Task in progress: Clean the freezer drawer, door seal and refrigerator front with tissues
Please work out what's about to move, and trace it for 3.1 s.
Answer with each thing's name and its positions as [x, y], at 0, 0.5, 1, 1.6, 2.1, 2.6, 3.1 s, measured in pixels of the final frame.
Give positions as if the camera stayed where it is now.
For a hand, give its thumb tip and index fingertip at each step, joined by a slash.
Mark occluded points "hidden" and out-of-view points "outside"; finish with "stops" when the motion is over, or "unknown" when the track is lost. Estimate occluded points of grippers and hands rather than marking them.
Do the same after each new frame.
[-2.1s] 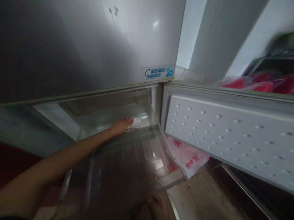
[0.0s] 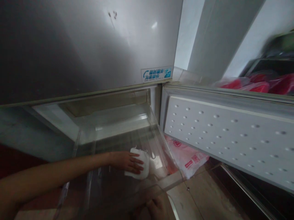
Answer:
white tissue: [139, 164] [136, 133] [139, 139] [144, 164] [154, 158] [147, 155] [141, 126]
left hand: [132, 171]/[140, 177] [129, 134]/[136, 134] [133, 147]/[143, 145] [139, 176]/[148, 177] [149, 167]/[157, 169] [140, 160]/[148, 164] [135, 130]/[142, 130]

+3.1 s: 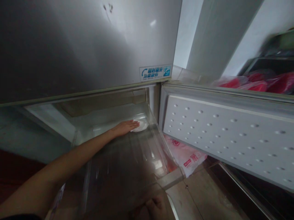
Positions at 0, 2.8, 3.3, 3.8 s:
white tissue: [140, 125] [139, 122] [147, 161] [142, 127]
left hand: [133, 130]/[140, 130] [134, 128]/[141, 126] [141, 170]/[148, 178] [135, 129]/[142, 129]

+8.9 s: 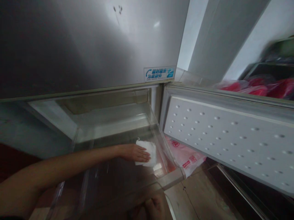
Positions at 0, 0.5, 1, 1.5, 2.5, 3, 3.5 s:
white tissue: [147, 153] [139, 120] [143, 148] [145, 147] [146, 145] [146, 145] [145, 142]
left hand: [141, 160]/[150, 165] [135, 124]/[140, 124] [139, 156]/[147, 159] [140, 153]/[148, 158] unknown

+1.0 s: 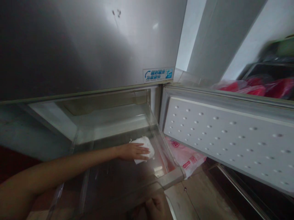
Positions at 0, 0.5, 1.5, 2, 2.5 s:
white tissue: [143, 149] [145, 147] [146, 146] [146, 145] [145, 143]

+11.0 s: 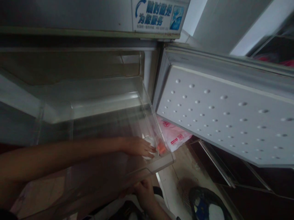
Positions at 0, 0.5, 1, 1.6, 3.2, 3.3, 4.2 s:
white tissue: [148, 147] [139, 111] [134, 101] [150, 149] [138, 110] [140, 118] [131, 97]
left hand: [146, 155]/[154, 161] [134, 113]/[141, 114] [130, 108]/[141, 106] [149, 154]/[157, 159] [134, 115]/[143, 115] [137, 124]/[146, 124] [130, 103]/[137, 103]
right hand: [131, 180]/[126, 184] [134, 177]/[129, 177] [133, 176]/[128, 176] [131, 179]/[128, 181] [136, 174]/[131, 174] stops

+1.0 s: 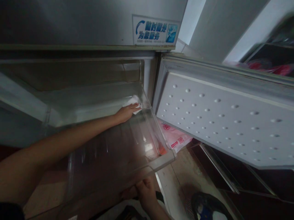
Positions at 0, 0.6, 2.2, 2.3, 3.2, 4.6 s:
white tissue: [135, 105] [150, 152] [138, 114] [141, 121] [132, 101] [132, 99]
clear plastic freezer drawer: [103, 147] [104, 148] [103, 144] [102, 145] [106, 144] [108, 143]
left hand: [131, 111]/[141, 110] [150, 157]/[158, 162] [134, 119]/[143, 118] [138, 127]/[146, 127] [130, 106]/[138, 106] [131, 103]/[138, 102]
right hand: [134, 179]/[128, 178] [132, 181]/[129, 184] [137, 176]/[132, 176] [137, 177]/[132, 178] [138, 175]/[131, 177] [139, 174]/[136, 174]

